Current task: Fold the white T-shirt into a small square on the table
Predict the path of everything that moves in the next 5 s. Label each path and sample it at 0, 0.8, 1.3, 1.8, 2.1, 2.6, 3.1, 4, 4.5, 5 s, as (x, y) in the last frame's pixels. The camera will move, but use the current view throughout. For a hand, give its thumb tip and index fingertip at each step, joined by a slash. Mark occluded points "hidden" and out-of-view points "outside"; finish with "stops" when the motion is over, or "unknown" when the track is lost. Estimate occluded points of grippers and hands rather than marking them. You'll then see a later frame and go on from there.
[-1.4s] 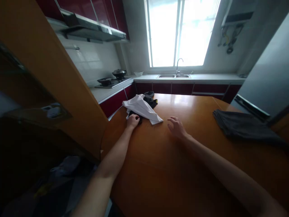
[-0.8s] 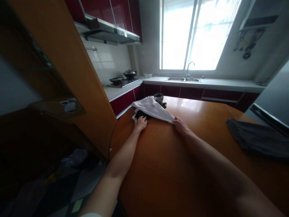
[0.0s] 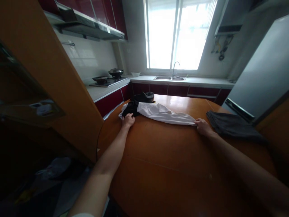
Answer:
white T-shirt: (163, 113) (165, 115) (165, 127) (164, 130) (164, 130) (164, 143) (161, 148) (173, 165) (175, 163) (180, 156)
left hand: (133, 117)/(133, 114) (148, 122)/(147, 123) (175, 137)/(177, 139) (157, 124)/(158, 124) (157, 123)/(159, 123) (150, 147)/(152, 147) (143, 127)/(142, 127) (139, 131)/(137, 133) (149, 119)/(152, 114) (152, 120)/(153, 117)
right hand: (199, 126)/(193, 124) (180, 126)/(182, 122) (189, 122)/(187, 122) (169, 137)/(163, 132) (172, 134)/(167, 131) (186, 136)/(184, 138) (192, 150)/(192, 141) (204, 141)/(205, 137) (199, 127)/(198, 130) (222, 112)/(222, 112)

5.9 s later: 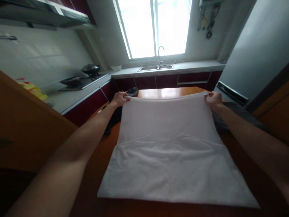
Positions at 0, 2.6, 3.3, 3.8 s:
white T-shirt: (169, 148) (171, 168) (167, 152) (167, 152)
pile of dark clothes: (115, 116) (115, 116) (111, 113) (110, 108)
left hand: (129, 100)/(128, 98) outside (118, 122)/(120, 117) (123, 112)/(123, 108)
right hand: (205, 96)/(205, 96) outside (219, 155)/(214, 152) (221, 148)/(217, 146)

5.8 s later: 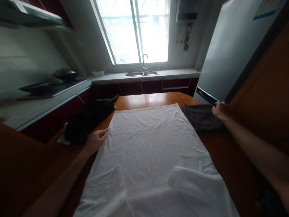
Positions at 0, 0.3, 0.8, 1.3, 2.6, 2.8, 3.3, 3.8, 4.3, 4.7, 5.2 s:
white T-shirt: (151, 154) (153, 156) (149, 157) (146, 159) (151, 157) (151, 156) (150, 149) (145, 150) (146, 157) (144, 170) (147, 180)
left hand: (107, 134)/(109, 131) (106, 140)/(110, 137) (104, 139)/(107, 136) (104, 138)/(106, 136) (114, 110)/(115, 109) (116, 109)/(116, 110) (140, 115)/(140, 110) (134, 156)/(137, 143) (114, 210)/(123, 188) (72, 201)/(79, 192) outside

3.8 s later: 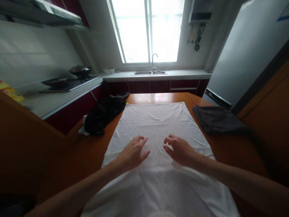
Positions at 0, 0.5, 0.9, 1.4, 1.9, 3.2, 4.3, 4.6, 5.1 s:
white T-shirt: (158, 145) (159, 147) (159, 152) (163, 155) (163, 157) (160, 150) (161, 149) stops
left hand: (149, 149)/(150, 138) (132, 195)/(140, 177) (99, 182)/(103, 175) outside/(58, 212) outside (122, 207)/(125, 182) (62, 182)/(54, 172) (154, 173)/(153, 153) outside/(175, 200)
right hand: (165, 145)/(164, 145) (185, 169)/(178, 163) (220, 153)/(214, 142) (283, 178)/(278, 163) outside (208, 204)/(203, 178) (241, 151)/(243, 147) (178, 164)/(176, 149) (177, 210)/(167, 183)

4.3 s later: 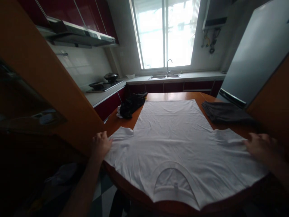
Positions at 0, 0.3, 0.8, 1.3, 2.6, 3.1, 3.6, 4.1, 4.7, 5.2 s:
left hand: (111, 138)/(107, 133) (166, 140)/(165, 129) (173, 170)/(179, 153) (166, 136)/(168, 127) (168, 109)/(168, 106) (153, 103)/(151, 100) (165, 114)/(167, 109) (164, 150)/(171, 139) (148, 121)/(144, 117) (155, 126)/(155, 121)
right hand: (242, 136)/(247, 135) (184, 138)/(183, 130) (181, 161)/(175, 146) (177, 136)/(176, 128) (169, 109)/(169, 106) (186, 101)/(189, 99) (171, 114)/(169, 109) (176, 146)/(169, 136) (194, 121)/(199, 116) (159, 152)/(155, 139)

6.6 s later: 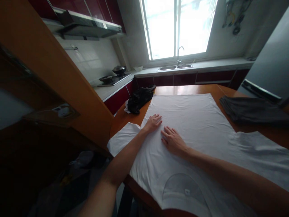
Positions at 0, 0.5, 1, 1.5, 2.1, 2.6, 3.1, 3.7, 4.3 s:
left hand: (161, 121)/(162, 116) (157, 114)/(158, 114) (119, 136)/(120, 133) (110, 145)/(110, 144) (112, 144)/(110, 141) (110, 139)/(109, 135) (130, 137)/(130, 132) (146, 147)/(148, 146) (155, 143)/(156, 144)

